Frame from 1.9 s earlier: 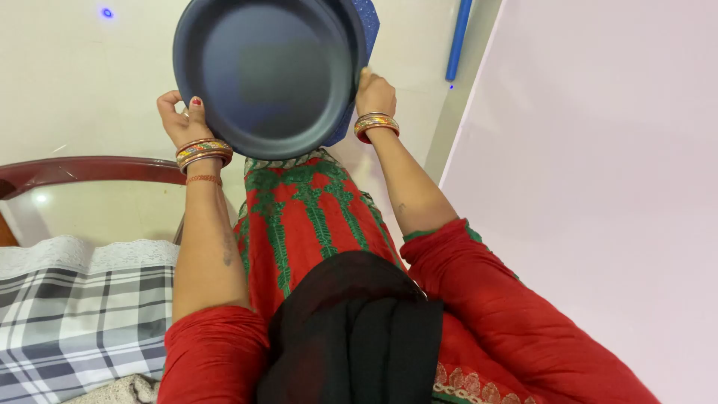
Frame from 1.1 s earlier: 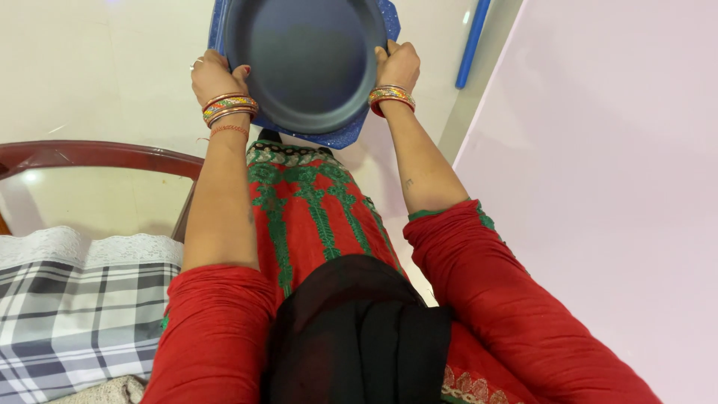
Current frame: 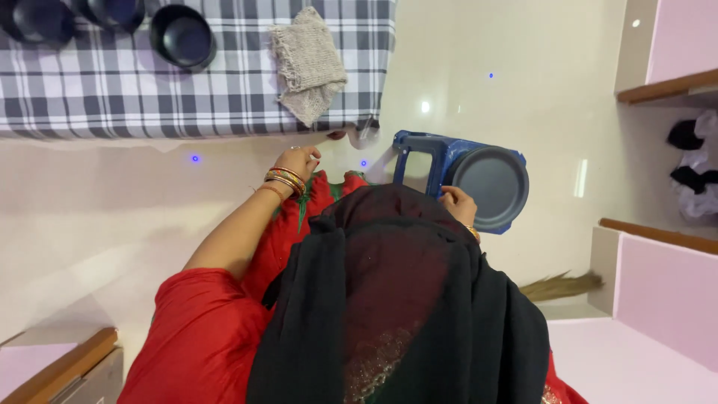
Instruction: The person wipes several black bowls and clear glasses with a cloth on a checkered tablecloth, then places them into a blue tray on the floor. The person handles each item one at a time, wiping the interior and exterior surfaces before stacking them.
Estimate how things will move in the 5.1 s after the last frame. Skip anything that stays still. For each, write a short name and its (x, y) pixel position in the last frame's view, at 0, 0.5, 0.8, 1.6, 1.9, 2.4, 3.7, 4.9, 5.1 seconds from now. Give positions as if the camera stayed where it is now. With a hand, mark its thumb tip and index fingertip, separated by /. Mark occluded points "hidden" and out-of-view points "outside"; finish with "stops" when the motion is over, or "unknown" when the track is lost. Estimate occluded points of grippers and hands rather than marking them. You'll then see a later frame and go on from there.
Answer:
beige knitted cloth: (307, 64) outside outside outside outside outside outside outside outside
small black bowl: (183, 37) (183, 37) outside hidden hidden outside outside outside outside
left hand: (317, 161)/(317, 156) (237, 71)/(232, 65) (267, 36)/(264, 19) (286, 2)/outside outside outside outside outside outside
right hand: (448, 194)/(445, 187) (345, 49)/(339, 5) (384, 41)/(372, 28) (283, 26)/outside (260, 24)/outside outside (278, 29)/outside outside outside

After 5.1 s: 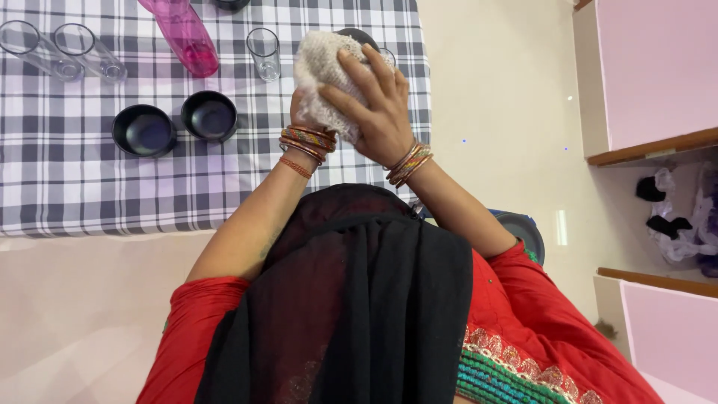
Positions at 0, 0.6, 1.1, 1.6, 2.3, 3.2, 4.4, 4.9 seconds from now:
beige knitted cloth: (328, 79) (336, 57) (386, 64) (369, 80) (415, 80) (339, 126) (329, 125) (331, 122)
small black bowl: (353, 50) (366, 74) (377, 95) (350, 103) (361, 79) (319, 99) stops
left hand: (312, 71)/(336, 56) (347, 96)/(352, 81) (361, 120)/(357, 121) (363, 131)/(363, 94) (327, 109)/(320, 67) (282, 71)/(317, 75) (295, 74)/(325, 78) (297, 77)/(327, 78)
right hand: (330, 113)/(328, 91) (335, 83)/(336, 64) (409, 32)/(378, 39) (372, 67)/(363, 63) (393, 93)/(385, 65) (339, 142)/(328, 131) (326, 147)/(321, 121) (317, 133)/(320, 114)

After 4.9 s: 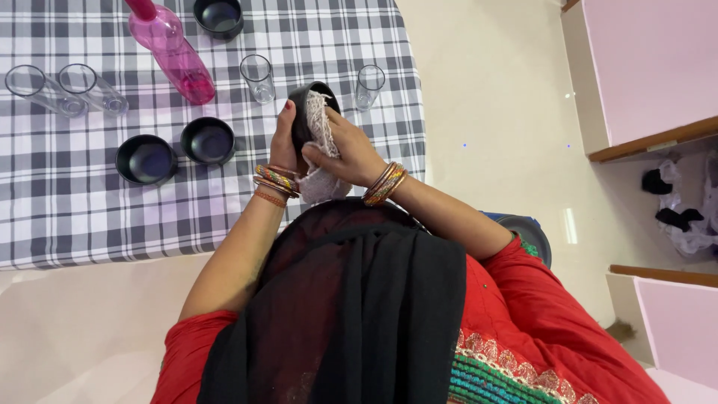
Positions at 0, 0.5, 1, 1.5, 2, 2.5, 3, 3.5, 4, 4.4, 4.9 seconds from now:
beige knitted cloth: (321, 141) (349, 143) (306, 145) (345, 116) (346, 140) (356, 146) (355, 149) (307, 129) (346, 131) (351, 139) (299, 138)
small black bowl: (311, 116) (311, 141) (313, 104) (325, 115) (320, 99) (327, 101) (330, 99) (318, 95) (324, 125) (322, 132) (309, 121)
left hand: (285, 101)/(315, 99) (276, 110)/(309, 110) (286, 125)/(306, 111) (323, 144)/(326, 138) (336, 141)/(332, 118) (334, 137)/(335, 134) (332, 138)/(336, 125) (316, 126)/(311, 108) (317, 146)/(320, 147) (281, 121)/(301, 110) (285, 120)/(298, 111)
right hand: (308, 153)/(310, 134) (344, 166)/(334, 141) (317, 159)/(289, 151) (348, 79)/(336, 81) (367, 103)/(345, 105) (369, 102)/(347, 100) (374, 94)/(347, 92) (311, 158)/(302, 121) (342, 82)/(330, 85) (365, 99)/(350, 95) (304, 178)/(299, 129)

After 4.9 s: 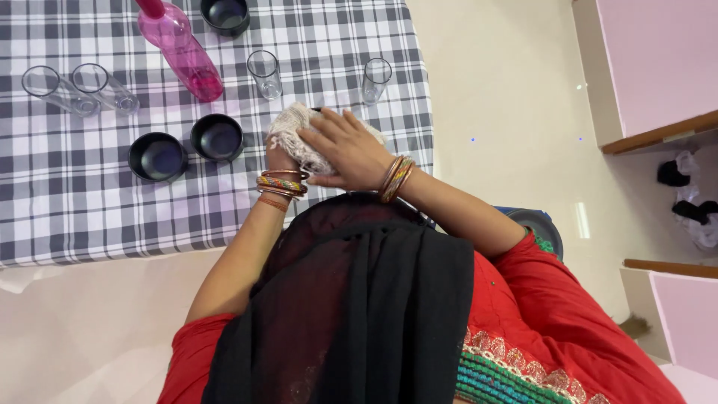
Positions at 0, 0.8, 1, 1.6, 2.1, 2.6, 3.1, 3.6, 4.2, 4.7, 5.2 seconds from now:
beige knitted cloth: (305, 137) (324, 163) (338, 155) (345, 142) (341, 156) (335, 157) (403, 181) (458, 213) (504, 205) (525, 203) (533, 223)
small black bowl: (315, 119) (320, 130) (315, 148) (320, 143) (327, 159) (336, 136) (352, 143) (436, 176) (502, 191) (531, 195) (542, 235)
left hand: (291, 119)/(304, 109) (314, 120)/(317, 105) (312, 122)/(323, 113) (317, 120)/(330, 112) (326, 131)/(337, 130) (336, 119)/(340, 115) (346, 117)/(357, 112) (447, 160)/(446, 154) (428, 203)/(426, 200) (429, 203)/(427, 202) (424, 196)/(426, 197)
right hand: (311, 177)/(305, 128) (328, 179)/(330, 162) (343, 168)/(335, 169) (348, 161)/(347, 166) (357, 172)/(343, 151) (339, 174)/(336, 152) (400, 198)/(392, 170) (455, 216)/(458, 204) (501, 212)/(505, 204) (527, 202)/(529, 200) (535, 215)/(540, 214)

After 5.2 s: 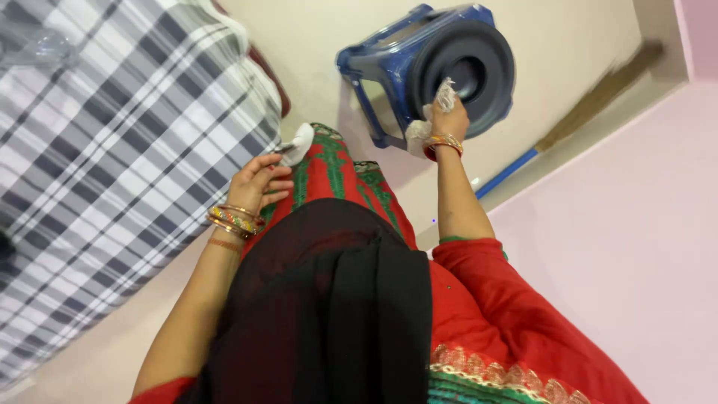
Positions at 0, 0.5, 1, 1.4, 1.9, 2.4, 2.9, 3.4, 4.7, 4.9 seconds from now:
beige knitted cloth: (438, 110) (147, 192) (62, 237) (40, 273) (97, 242) outside (93, 243) (84, 245) (87, 249) (104, 245)
small black bowl: (24, 223) (24, 223) (53, 207) (64, 222) (85, 250) (79, 229) (64, 219) (48, 225) (57, 243) (54, 237)
left hand: (269, 166)/(278, 160) (121, 219)/(115, 208) (92, 225)/(93, 222) (74, 246)/(78, 229) (108, 276)/(101, 257) (30, 251)/(15, 206) (12, 240)/(16, 207) outside/(8, 197) outside/(37, 215) outside/(40, 217)
right hand: (436, 99)/(444, 92) (130, 206)/(112, 174) (69, 249)/(14, 223) (109, 274)/(31, 314) (67, 260)/(14, 211) (15, 340)/outside (122, 254)/(114, 255) (109, 265)/(81, 253) (107, 262)/(94, 274) (116, 245)/(109, 252)

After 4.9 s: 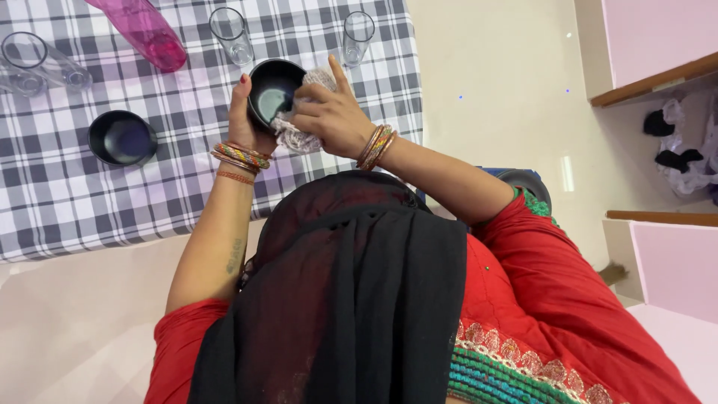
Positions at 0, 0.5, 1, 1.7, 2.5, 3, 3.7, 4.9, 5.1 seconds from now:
beige knitted cloth: (301, 119) (315, 92) (325, 132) (335, 105) (338, 129) (346, 104) (333, 102) (322, 101) (330, 105)
small black bowl: (277, 93) (288, 109) (298, 109) (318, 127) (301, 128) (285, 132) (263, 121) stops
left hand: (239, 76)/(277, 76) (264, 86)/(290, 79) (280, 98)/(291, 91) (303, 99)/(306, 88) (290, 107)/(289, 103) (271, 126)/(265, 112) (330, 106)/(321, 86) (305, 128)/(310, 90) (308, 116)/(305, 87)
right hand: (307, 123)/(300, 126) (315, 120)/(304, 119) (338, 124)/(314, 119) (328, 167)/(312, 117) (347, 132)/(336, 106) (366, 119)/(353, 80) (350, 111)/(347, 83) (363, 79)/(341, 88) (347, 103)/(347, 80)

